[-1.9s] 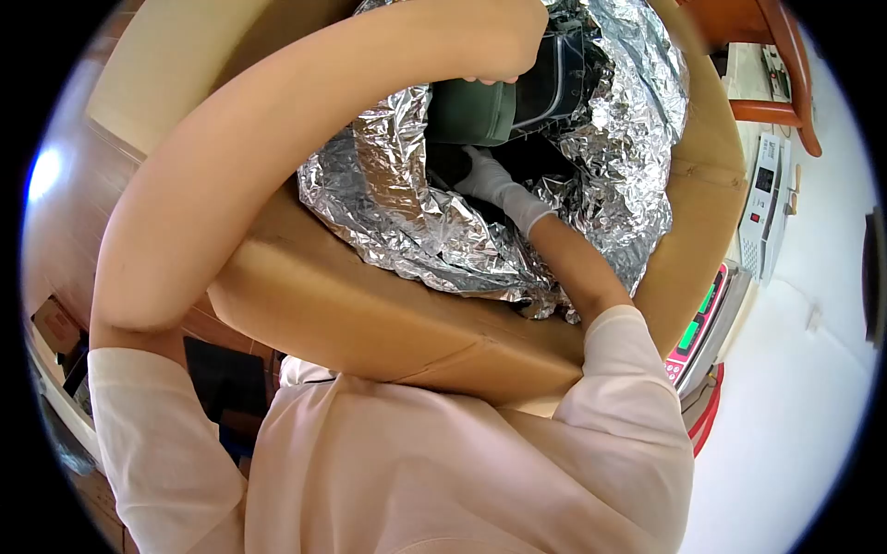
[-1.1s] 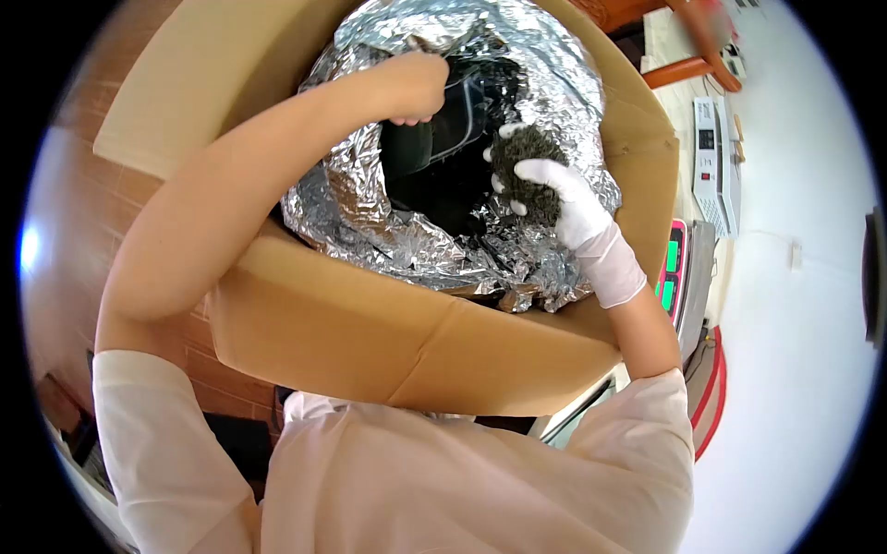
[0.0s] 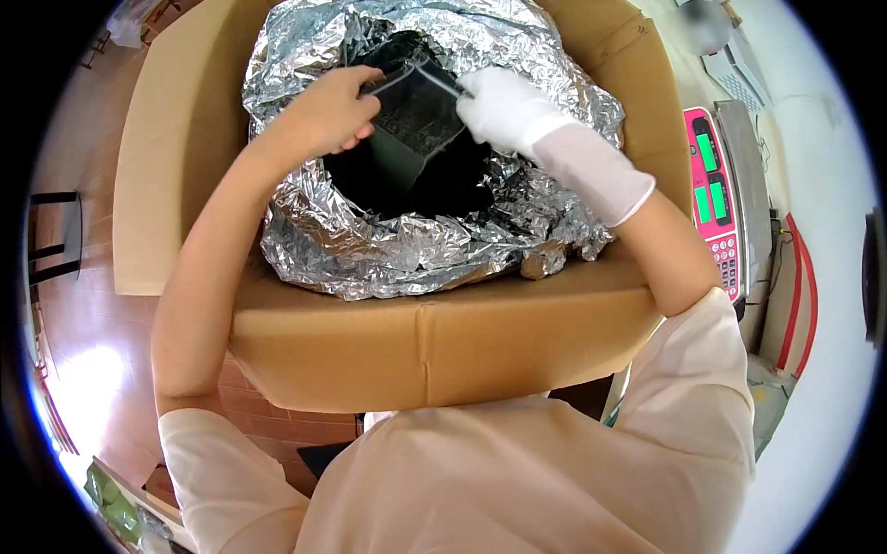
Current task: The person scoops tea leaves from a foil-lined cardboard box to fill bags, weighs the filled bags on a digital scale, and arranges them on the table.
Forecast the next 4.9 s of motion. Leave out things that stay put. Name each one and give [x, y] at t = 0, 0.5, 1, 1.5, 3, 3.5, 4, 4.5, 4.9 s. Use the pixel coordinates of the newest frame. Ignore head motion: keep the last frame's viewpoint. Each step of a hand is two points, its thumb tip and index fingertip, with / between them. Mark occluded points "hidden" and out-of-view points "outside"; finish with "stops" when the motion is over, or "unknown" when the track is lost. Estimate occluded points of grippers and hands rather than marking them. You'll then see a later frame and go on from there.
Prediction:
green and silver tea pouch: [413, 125] [405, 142] [388, 110] [359, 113] [375, 137] [385, 144] [372, 124] [370, 113] [374, 116]
left hand: [372, 104]/[383, 83] [357, 122]/[359, 115] [333, 84]/[335, 84] [312, 68]/[315, 78] [335, 117]/[333, 130] [349, 117]/[352, 132] [332, 85]/[349, 74] [327, 81]/[341, 76] [332, 83]/[344, 80]
right hand: [465, 104]/[470, 110] [457, 121]/[455, 123] [448, 77]/[431, 82] [402, 209]/[364, 216] [432, 143]/[415, 115] [368, 86]/[375, 87] [439, 179]/[450, 166] [452, 228]/[429, 200] [426, 193]/[422, 173]

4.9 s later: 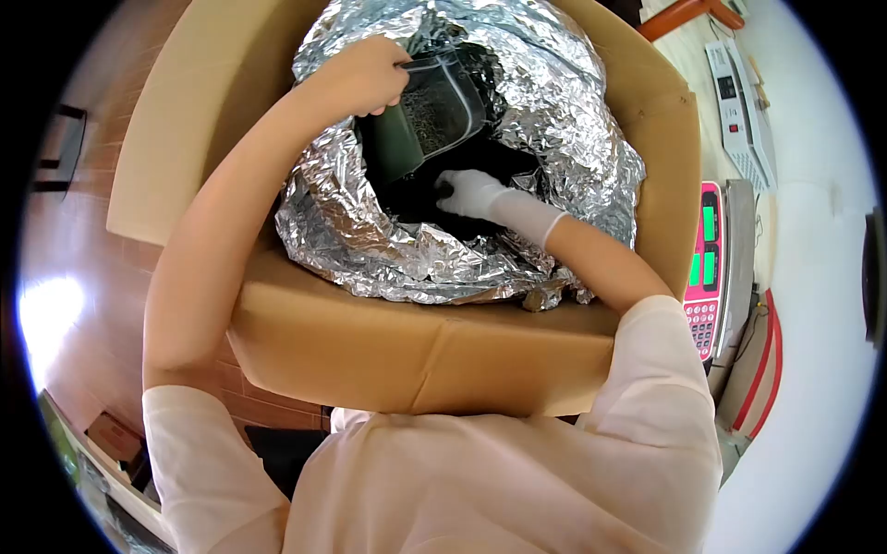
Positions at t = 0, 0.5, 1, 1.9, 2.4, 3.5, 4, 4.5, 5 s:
green and silver tea pouch: [425, 118] [425, 134] [436, 133] [438, 154] [443, 145] [455, 128] [456, 123] [651, 128] [815, 269]
left hand: [396, 73]/[405, 74] [395, 100]/[393, 113] [406, 99]/[410, 106] [417, 114]/[429, 121] [419, 110]/[425, 119] [426, 96]/[438, 98] [435, 88]/[435, 96] [444, 27]/[453, 39] [445, 60]/[451, 72]
right hand: [443, 205]/[441, 184] [486, 113]/[493, 131] [506, 87]/[511, 120] [491, 93]/[489, 89] [523, 66]/[486, 84] [539, 114]/[523, 104] [467, 160]/[489, 172] [781, 153]/[766, 137] [864, 309]/[861, 300]

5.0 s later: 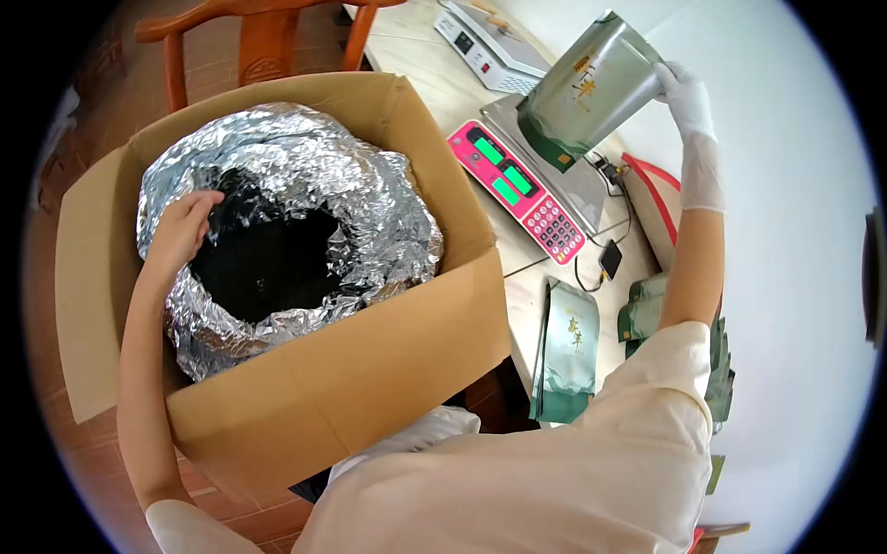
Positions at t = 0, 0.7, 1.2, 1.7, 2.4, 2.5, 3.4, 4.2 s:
green and silver tea pouch: [588, 91] [609, 135] [610, 137] [610, 134] [524, 57] [438, 30] [267, 131] [227, 100]
right hand: [658, 63]/[654, 63] [673, 112]/[677, 110] [677, 110]/[679, 109] [668, 101]/[677, 99] outside outside [313, 70]/[311, 58] outside

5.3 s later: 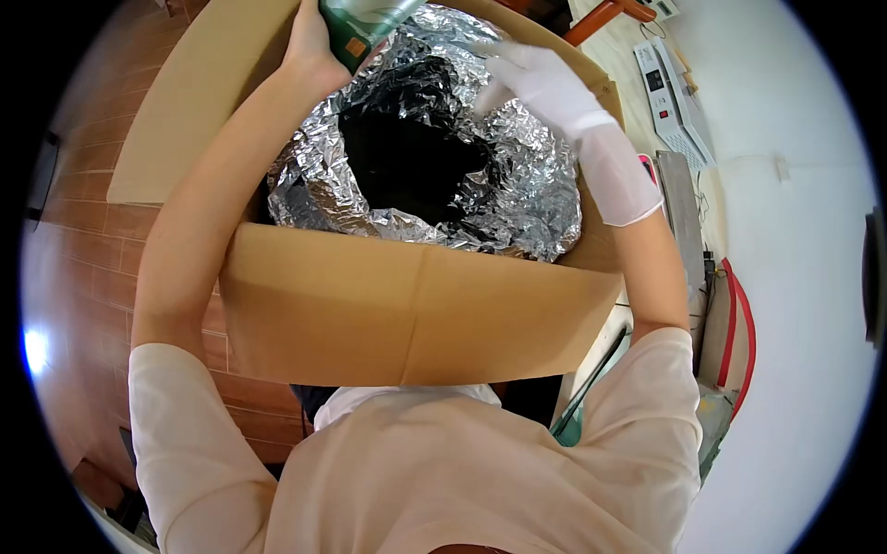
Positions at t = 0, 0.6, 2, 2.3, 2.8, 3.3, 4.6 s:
green and silver tea pouch: [363, 21] outside [737, 239] stops
left hand: outside outside/[394, 6] [427, 94]/[423, 107] [427, 92]/[423, 105] [426, 94]/[424, 108] [421, 91]/[419, 105] [397, 70]/[393, 87]
right hand: [480, 71]/[472, 51] outside [809, 248]/[800, 257] [811, 244]/[800, 255] [810, 244]/[800, 255] [816, 231]/[814, 230] [768, 231]/[763, 231]

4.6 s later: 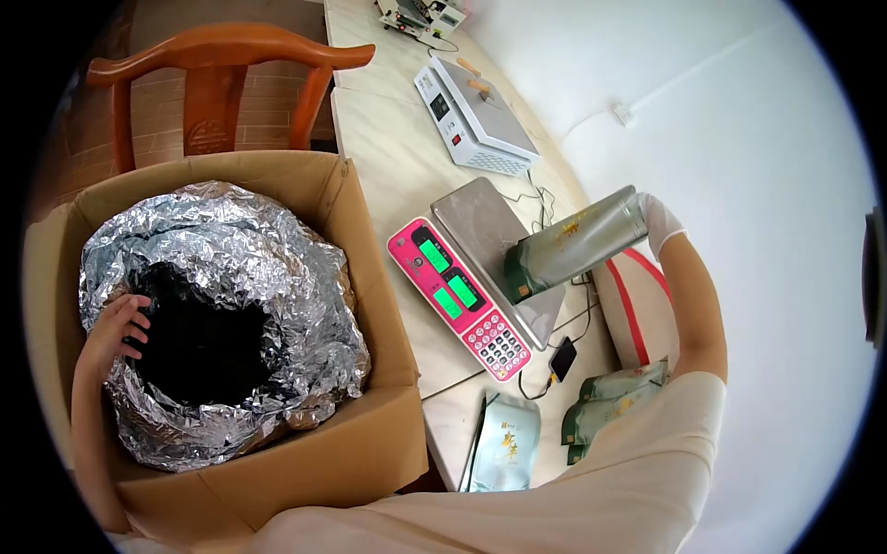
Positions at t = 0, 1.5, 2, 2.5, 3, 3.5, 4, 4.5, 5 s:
right hand: [608, 211]/[602, 214] [631, 189]/[620, 186] [638, 206]/[629, 192] [490, 162]/[456, 162] [186, 336]/[192, 332] [179, 335]/[196, 321] [580, 273]/[589, 255] [641, 238]/[671, 248] [677, 223]/[693, 224]

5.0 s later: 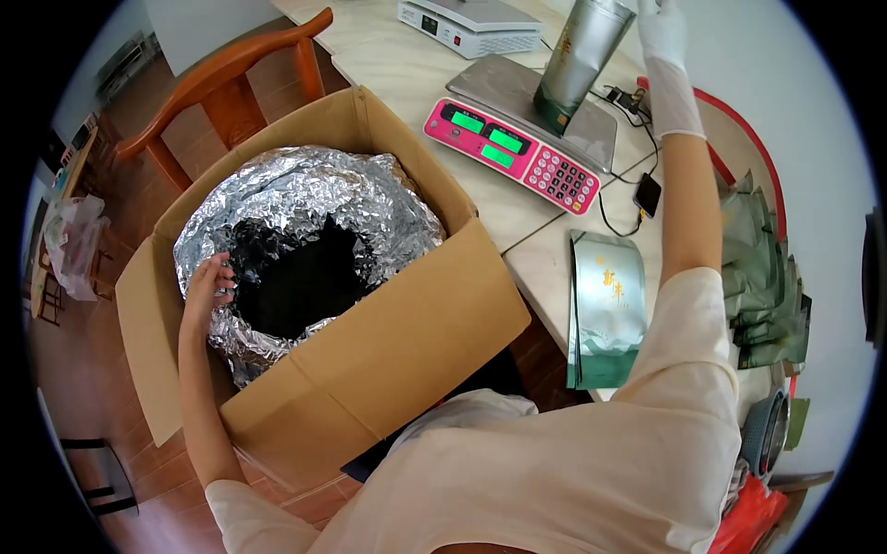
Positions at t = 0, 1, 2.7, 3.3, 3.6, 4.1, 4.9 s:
right hand: outside [603, 27]/[605, 31] [391, 71]/[371, 82] [275, 246]/[277, 243] [333, 183]/[322, 170] [614, 20]/[659, 23] [607, 24]/[612, 41]

